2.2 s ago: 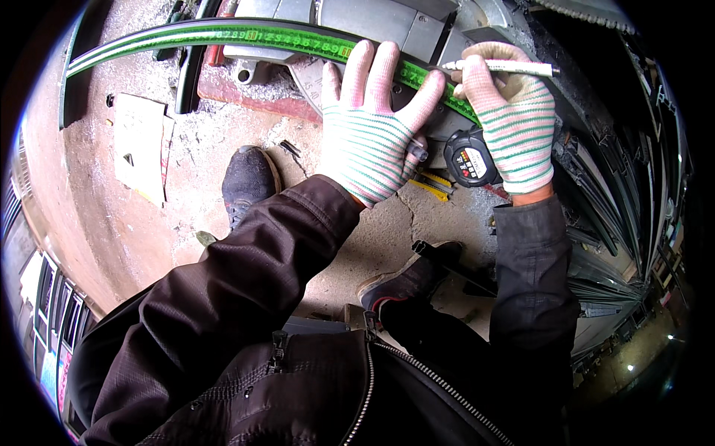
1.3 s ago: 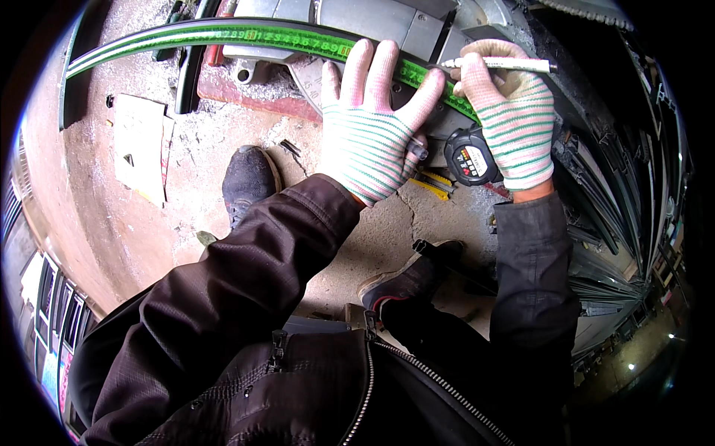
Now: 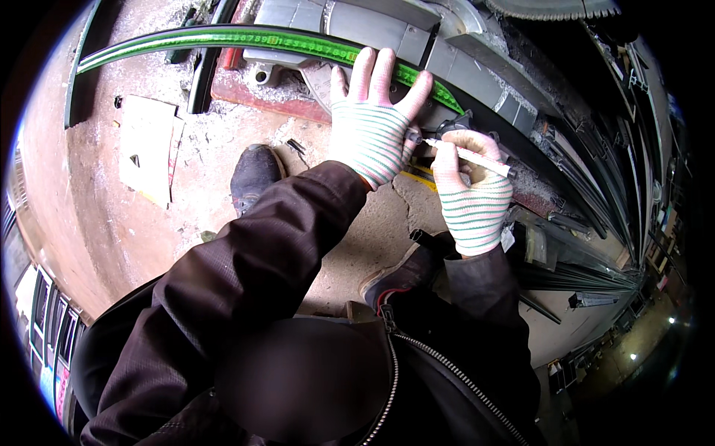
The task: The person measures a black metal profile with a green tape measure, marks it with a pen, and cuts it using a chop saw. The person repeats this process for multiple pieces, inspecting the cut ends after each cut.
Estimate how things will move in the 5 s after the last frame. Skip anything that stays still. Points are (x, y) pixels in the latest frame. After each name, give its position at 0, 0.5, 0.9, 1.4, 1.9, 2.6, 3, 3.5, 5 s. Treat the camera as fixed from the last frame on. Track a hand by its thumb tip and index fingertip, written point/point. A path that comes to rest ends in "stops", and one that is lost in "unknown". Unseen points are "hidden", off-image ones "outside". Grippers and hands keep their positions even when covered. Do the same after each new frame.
long black metal profile: (442, 81) (442, 81) (443, 83) (452, 87) (433, 79) (396, 59) (373, 61) (437, 81) (529, 137)
green tape measure with black case: (456, 126) (458, 127) (461, 139) (460, 132) (416, 141) (374, 209) (383, 194) (421, 251) (421, 251)
white marker pen: (471, 157) (450, 146) (477, 195) (437, 196) stops
left hand: (407, 128)/(432, 77) (414, 130)/(431, 75) (414, 121)/(431, 71) (414, 116)/(429, 68) (368, 101)/(379, 57) (173, 100)/(168, 94) (184, 18)/(200, 38) (137, 24)/(149, 27) unknown
right hand: (439, 147)/(445, 139) (424, 133)/(426, 133) (468, 181)/(460, 187) (444, 134)/(491, 100) (405, 144)/(428, 105) (363, 210)/(371, 174) (376, 199)/(383, 167) (382, 167)/(402, 133) (577, 235)/(597, 221)

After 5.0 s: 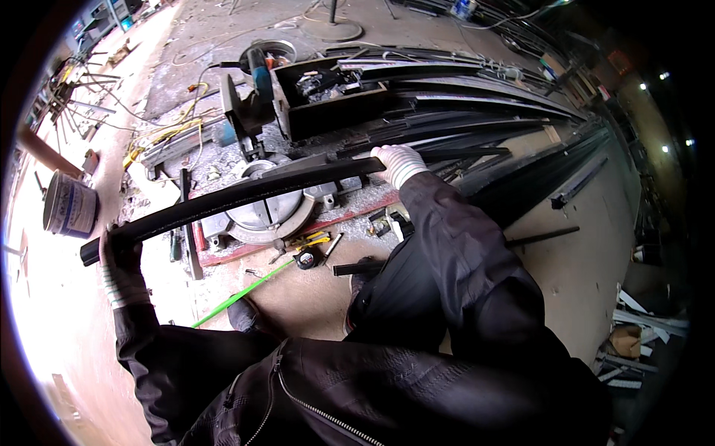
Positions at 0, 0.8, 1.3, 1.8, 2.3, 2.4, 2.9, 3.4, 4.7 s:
long black metal profile: (302, 180) (303, 176) (302, 179) (300, 194) (264, 226) (264, 196) (281, 213) (295, 180) (255, 205)
left hand: (104, 239)/(111, 225) (98, 243)/(106, 227) (85, 253)/(93, 240) (63, 282)/(67, 270) (57, 331)/(58, 319) (59, 323)/(61, 311) (62, 306)/(66, 297) (77, 266)/(85, 255) (93, 264)/(99, 251)
right hand: (380, 174)/(379, 157) (371, 171)/(370, 155) (357, 176)/(358, 160) (328, 199)/(330, 181) (291, 224)/(291, 206) (294, 186)/(295, 177) (313, 213)/(312, 195) (347, 177)/(345, 159) (353, 197)/(348, 177)

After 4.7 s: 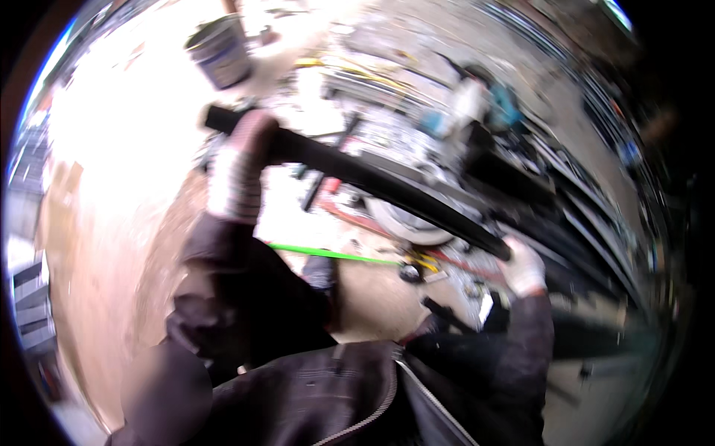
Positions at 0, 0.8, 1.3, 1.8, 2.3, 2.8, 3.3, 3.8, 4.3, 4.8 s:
long black metal profile: (408, 196) (387, 171) (380, 180) (387, 185) (385, 184) (283, 204) (389, 184) stops
left hand: (249, 122)/(262, 115) (236, 134)/(215, 113) (246, 138)/(221, 113) (246, 139)/(217, 113) (244, 136)/(223, 111) (248, 136)/(230, 113) (248, 135)/(232, 112) stops
right hand: (494, 258)/(501, 241) (488, 257)/(505, 250) (479, 257)/(489, 231) stops

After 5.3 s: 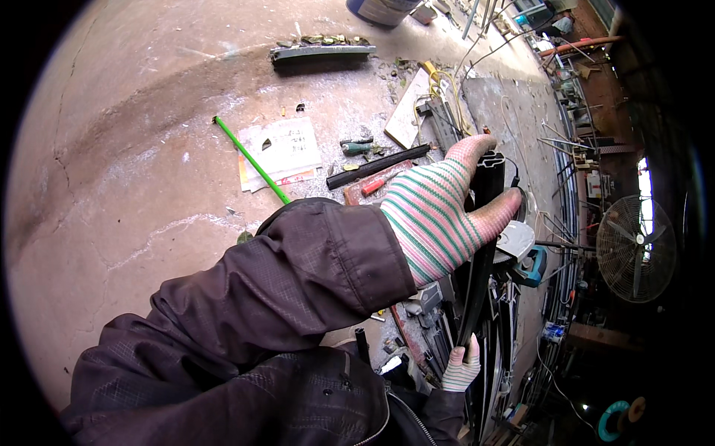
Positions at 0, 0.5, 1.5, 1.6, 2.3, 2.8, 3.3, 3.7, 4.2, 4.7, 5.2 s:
long black metal profile: (478, 281) (478, 281) (481, 286) (478, 282) (475, 278) (474, 278) (474, 276) (470, 273) (469, 272) (457, 263) (418, 291)
left hand: (510, 204)/(485, 147) (512, 203)/(488, 150) (515, 205)/(494, 162) (513, 202)/(492, 157) (509, 194)/(486, 150) (503, 188)/(481, 152) (502, 187)/(480, 152) (500, 183)/(477, 147) (494, 178)/(473, 145) (457, 140)/(451, 131) (346, 73)/(348, 75)
right hand: (456, 348)/(470, 332) (456, 346)/(471, 332) (458, 350)/(474, 338) (457, 347)/(472, 335) (455, 343)/(470, 330) (454, 342)/(469, 330) (454, 342)/(469, 330) (453, 339)/(467, 327) (453, 339)/(467, 326) (453, 350)/(466, 348) (429, 326)/(414, 320)

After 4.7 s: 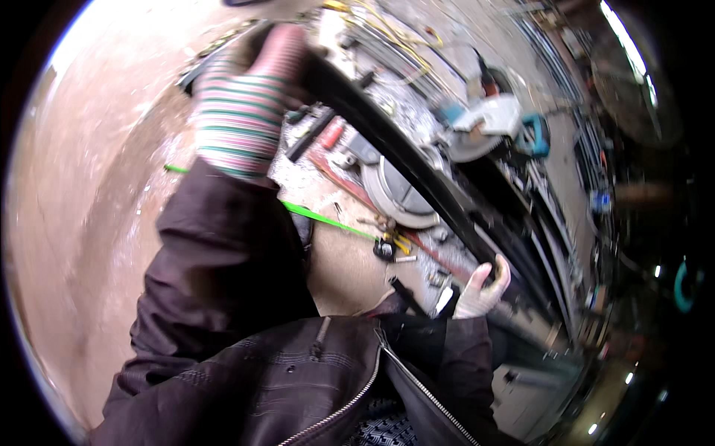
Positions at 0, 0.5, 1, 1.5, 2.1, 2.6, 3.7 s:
long black metal profile: (419, 169) (416, 215) (401, 217) (398, 196) (409, 180) (412, 171) (413, 171)
left hand: (300, 48)/(301, 43) (211, 65)/(222, 64) (190, 81)/(199, 81) (198, 79)/(172, 77) (326, 155)/(329, 135) (321, 142)/(323, 126) (346, 126)/(346, 119)
right hand: (482, 264)/(498, 256) (455, 245)/(436, 245) (431, 228)/(424, 231) (427, 191)/(421, 195) (421, 179)/(415, 180) (463, 196)/(443, 202) (474, 217)/(465, 217)

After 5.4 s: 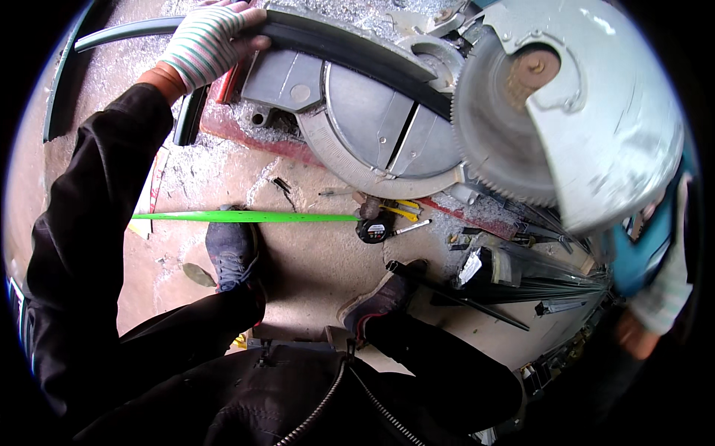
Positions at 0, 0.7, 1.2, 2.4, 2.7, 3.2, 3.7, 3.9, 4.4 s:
chop saw with teal handle: hidden (531, 131) (524, 138) (521, 153) (522, 156) (521, 154) (539, 134) (557, 131) (609, 168)
left hand: (257, 38)/(261, 17) (263, 40)/(265, 22) (263, 40)/(262, 20) (263, 38)/(277, 22) (265, 38)/(276, 22) (272, 34)/(280, 19) (253, 39)/(257, 19) stops

